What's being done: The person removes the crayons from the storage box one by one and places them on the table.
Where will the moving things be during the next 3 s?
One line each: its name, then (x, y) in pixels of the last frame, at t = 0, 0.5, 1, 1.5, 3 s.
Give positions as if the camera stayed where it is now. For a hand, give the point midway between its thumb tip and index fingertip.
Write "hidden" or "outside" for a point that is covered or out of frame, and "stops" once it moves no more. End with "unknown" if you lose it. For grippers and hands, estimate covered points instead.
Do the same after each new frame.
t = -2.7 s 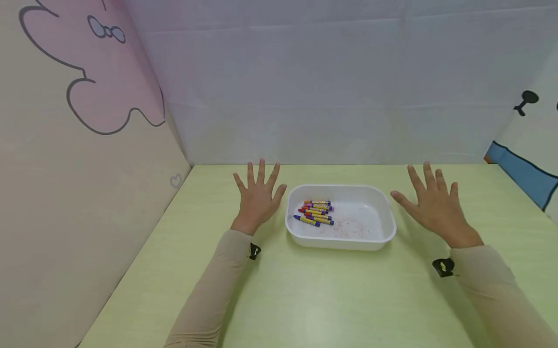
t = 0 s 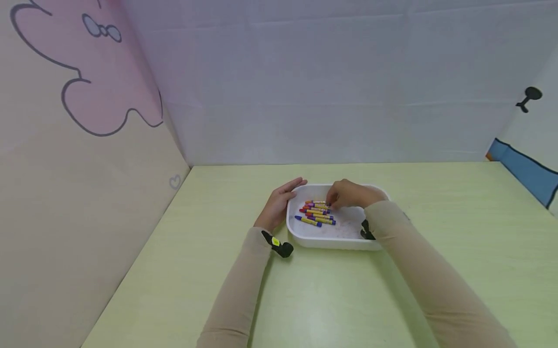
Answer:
light purple crayon: (321, 206) (321, 206) (321, 206) (325, 206) (370, 185)
right hand: (327, 208) (327, 209) (327, 209) (329, 208) (378, 189)

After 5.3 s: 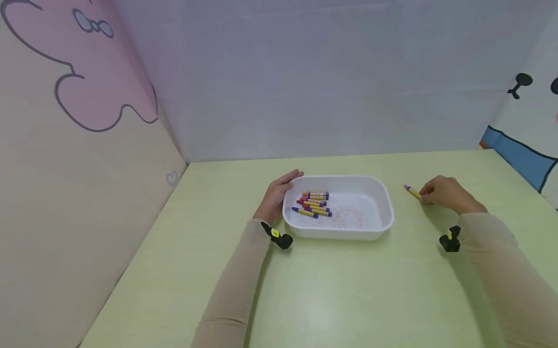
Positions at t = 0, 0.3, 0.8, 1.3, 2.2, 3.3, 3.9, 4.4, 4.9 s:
right hand: (421, 197) (420, 199) (420, 197) (404, 177) (344, 181) (310, 210) (318, 212) (320, 215) (325, 210)

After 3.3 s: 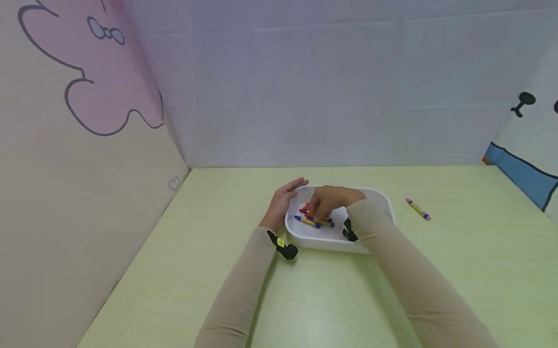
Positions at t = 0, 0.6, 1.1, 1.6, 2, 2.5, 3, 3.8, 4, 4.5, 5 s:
dark purple crayon: (323, 222) (323, 222) (322, 222) (327, 218) (335, 208) (357, 195) (388, 185) (422, 199) (424, 203) stops
right hand: (312, 219) (320, 222) (322, 225) (327, 220) (336, 210) (359, 197) (389, 188) (423, 202) (426, 205) stops

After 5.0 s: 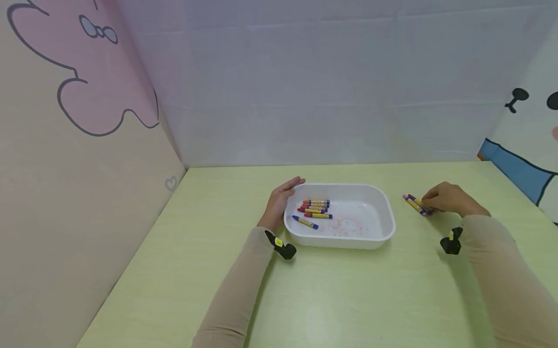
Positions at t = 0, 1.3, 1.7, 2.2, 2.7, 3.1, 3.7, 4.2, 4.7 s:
reddish-brown crayon: (319, 216) (319, 216) (319, 216) (319, 216) (319, 216) (317, 216) (318, 212) (335, 198) (366, 187)
right hand: (422, 203) (360, 183) (337, 198) (324, 211) (320, 216) (320, 217) (322, 213) (338, 200) (368, 191)

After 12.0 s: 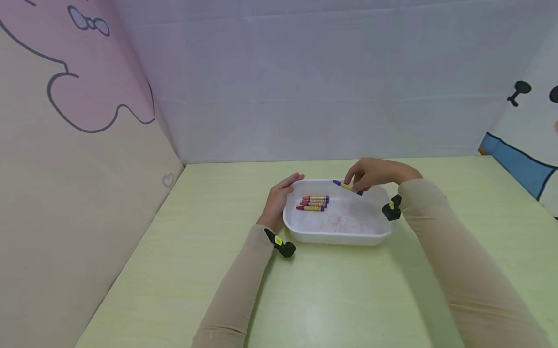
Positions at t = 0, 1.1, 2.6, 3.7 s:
blue crayon: (348, 188) (409, 186) (438, 203) hidden
right hand: (348, 188) (409, 188) (438, 202) (348, 183)

